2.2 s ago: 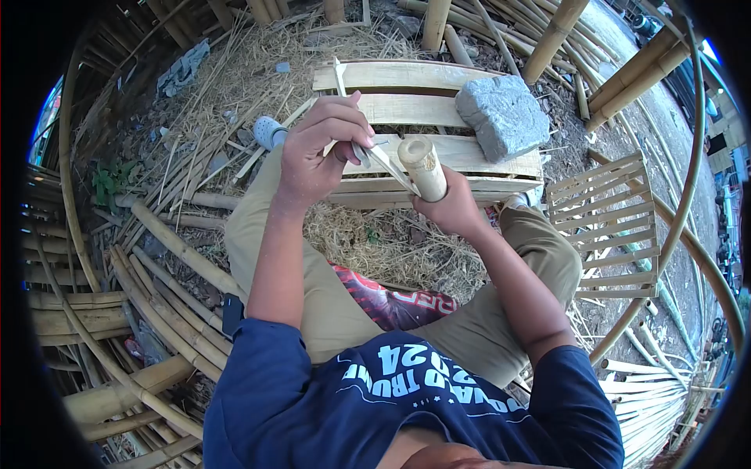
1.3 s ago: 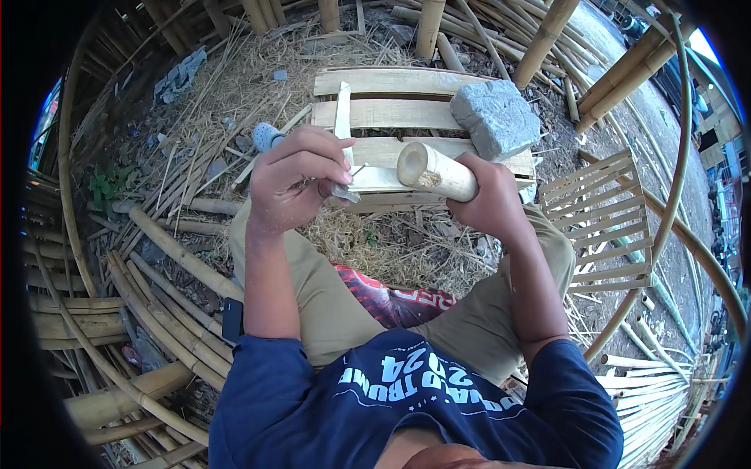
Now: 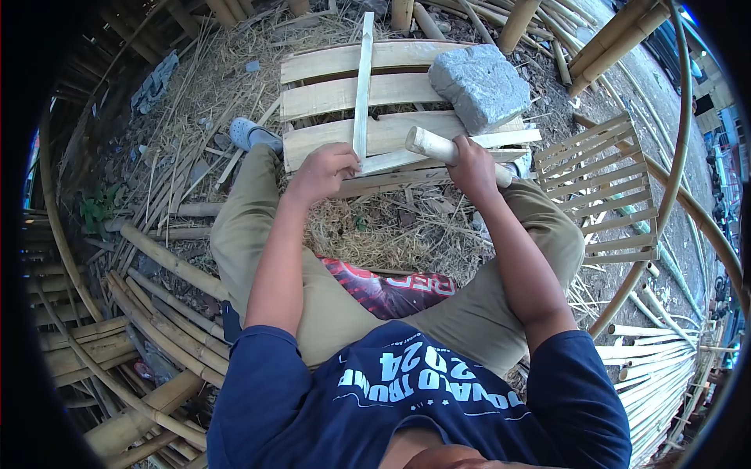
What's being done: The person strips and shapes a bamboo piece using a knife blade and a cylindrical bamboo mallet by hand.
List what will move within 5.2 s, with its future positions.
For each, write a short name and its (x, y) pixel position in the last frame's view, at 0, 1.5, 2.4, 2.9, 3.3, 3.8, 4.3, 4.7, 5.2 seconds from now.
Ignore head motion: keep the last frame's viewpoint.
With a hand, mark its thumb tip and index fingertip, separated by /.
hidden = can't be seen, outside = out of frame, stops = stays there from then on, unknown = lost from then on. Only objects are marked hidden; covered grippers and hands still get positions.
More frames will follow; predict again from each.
cylindrical bamboo mallet: (453, 154) (438, 139) (419, 103) (400, 121) (414, 151) (423, 139) (437, 132) (437, 129) (446, 137)
L-shaped joined bamboo strips: (360, 131) (358, 117) (361, 113) (362, 114) (361, 116) (364, 116) stops
left hand: (348, 175)/(355, 165) (353, 159)/(356, 133) (355, 127)/(369, 107) (363, 129)/(366, 91) (362, 131)/(369, 93) (365, 130)/(372, 93) (369, 127)/(374, 90) (367, 129)/(363, 94) (365, 127)/(367, 94)
right hand: (454, 159)/(457, 148) (428, 153)/(444, 139) (412, 125)/(418, 98) (391, 140)/(401, 117) (416, 167)/(423, 141) (430, 149)/(435, 130) (432, 151)/(447, 128) (430, 154)/(452, 128) (448, 155)/(458, 137)

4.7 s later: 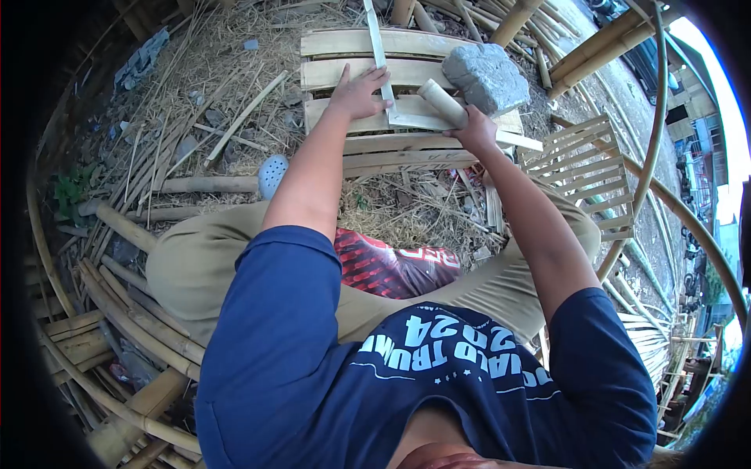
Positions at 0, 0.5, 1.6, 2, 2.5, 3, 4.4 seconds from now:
cylindrical bamboo mallet: (452, 111) (460, 119) (467, 113) (482, 141) (515, 113) (522, 104) (506, 176)
grey stone block: (486, 77) (486, 77) (486, 77) (486, 77) (486, 78) (485, 73) (470, 62)
left hand: (389, 105)/(386, 73) (389, 102)/(392, 73) (387, 100)/(395, 70) (391, 100)/(402, 83) (388, 106)/(397, 91) (385, 109)/(396, 90) (386, 112)/(395, 82)
right hand: (445, 133)/(465, 112) (461, 135)/(471, 120) (459, 124)/(476, 125) (467, 145)/(483, 154) (496, 99)/(505, 114) (502, 94)/(510, 103) (499, 161)/(499, 170)

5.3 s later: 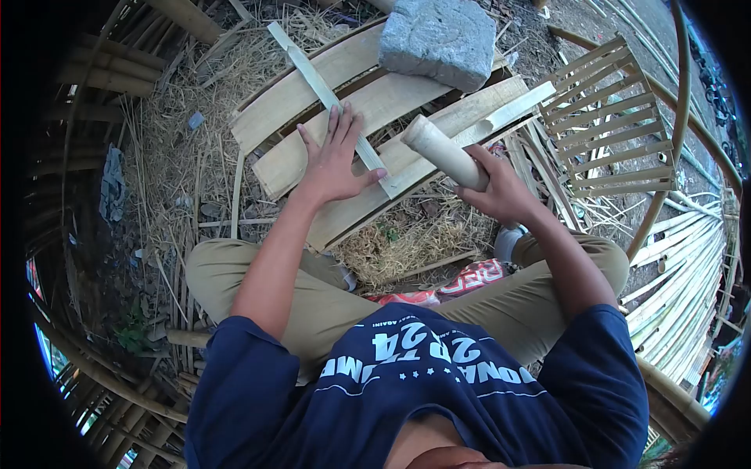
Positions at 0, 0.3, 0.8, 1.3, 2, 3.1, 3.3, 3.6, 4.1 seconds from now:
cylindrical bamboo mallet: (458, 163) (441, 197) (440, 193) (442, 190) (448, 187) (464, 202) (437, 188) (439, 198) (445, 203)
L-shaped joined bamboo strips: (367, 155) (366, 152) (366, 151) (367, 149) (360, 139) (372, 156) stops
left hand: (381, 172)/(356, 114) (375, 178)/(359, 113) (377, 160)/(348, 105) (375, 154)/(352, 108) (396, 198)/(385, 185) (359, 159)/(375, 135) (360, 160)/(375, 135) (363, 164)/(376, 137) (380, 180)/(375, 139)
right hand: (463, 188)/(465, 155) (452, 220)/(448, 185) (453, 219)/(447, 181) (453, 212)/(450, 180) (459, 207)/(459, 176) (443, 218)/(451, 190) (440, 213)/(451, 188) (443, 219)/(451, 193) (448, 223)/(454, 199)

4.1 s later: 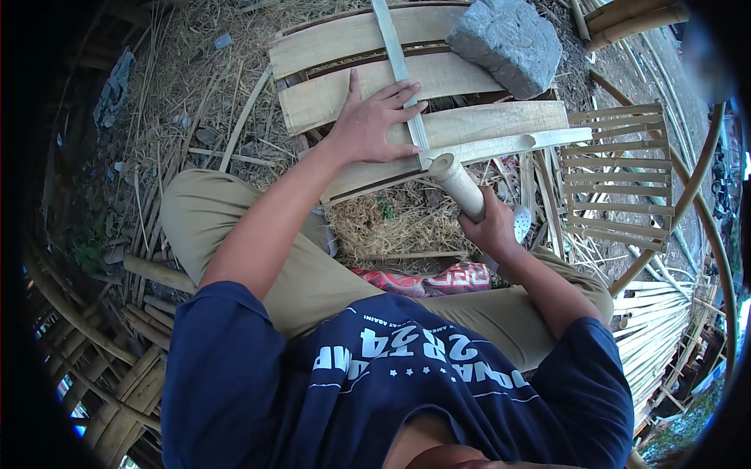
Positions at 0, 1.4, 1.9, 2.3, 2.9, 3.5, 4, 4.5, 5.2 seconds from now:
cylindrical bamboo mallet: (465, 193) (465, 193) (464, 192) (465, 191) (466, 188) (474, 179) (483, 171) (470, 177) (468, 185)
left hand: (413, 148)/(422, 107) (415, 155)/(419, 83) unknown
right hand: (461, 214)/(476, 192) (464, 217)/(476, 194) (465, 218)/(479, 195) (467, 219)/(481, 198) (471, 216)/(483, 197) (484, 203)/(490, 171) (482, 193)/(493, 162) (473, 199)/(484, 171) (469, 206)/(482, 179)

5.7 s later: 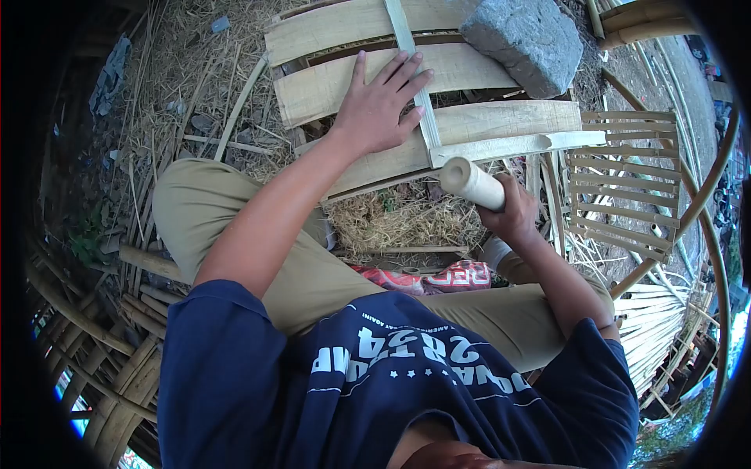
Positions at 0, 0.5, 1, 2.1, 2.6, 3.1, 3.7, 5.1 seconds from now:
cylindrical bamboo mallet: (481, 189) (471, 189) (495, 166) (504, 156) (509, 151) (507, 160) (498, 159) (528, 156)
right hand: (482, 203)/(492, 179) (483, 196)/(494, 175) (500, 179)/(511, 155) (525, 157)/(521, 140) (522, 163)/(527, 140) (517, 165)/(505, 143) (505, 162)/(491, 137) (522, 183)/(542, 152)

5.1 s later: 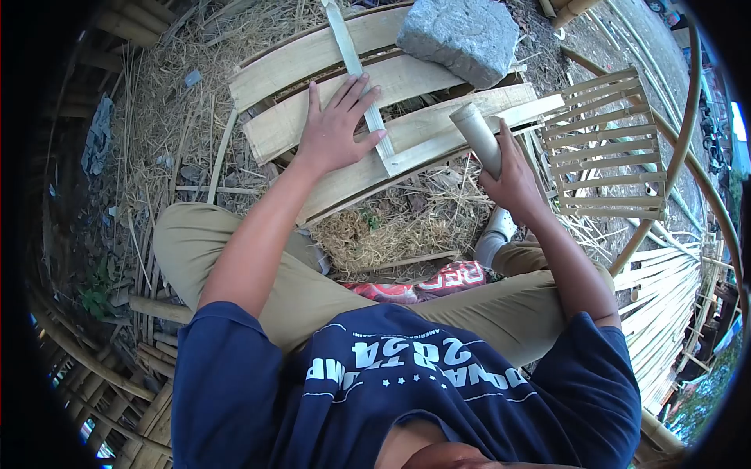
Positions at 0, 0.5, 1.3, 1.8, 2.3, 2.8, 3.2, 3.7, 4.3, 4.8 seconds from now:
cylindrical bamboo mallet: (485, 145) (483, 144) (494, 124) (488, 115) (476, 143) (463, 155) (456, 157) (452, 157) (453, 147) (449, 149)
L-shaped joined bamboo strips: (377, 129) (380, 131) (384, 113) (385, 104) (388, 111) (390, 115) (390, 115) (392, 116) stops
left hand: (381, 132)/(376, 88) (380, 169)/(389, 107) (409, 165)/(398, 152) (408, 158)/(405, 138) (374, 98)/(364, 66) (373, 72)/(338, 43) (368, 74)/(339, 45) (365, 74)/(337, 45) unknown
right hand: (485, 172)/(498, 138) (486, 169)/(495, 137) (497, 150)/(505, 119) (493, 139)/(498, 111) (476, 170)/(487, 134) (462, 182)/(475, 156) (458, 183)/(473, 160) (451, 181)/(467, 158) (443, 174)/(464, 162) (440, 172)/(463, 160)

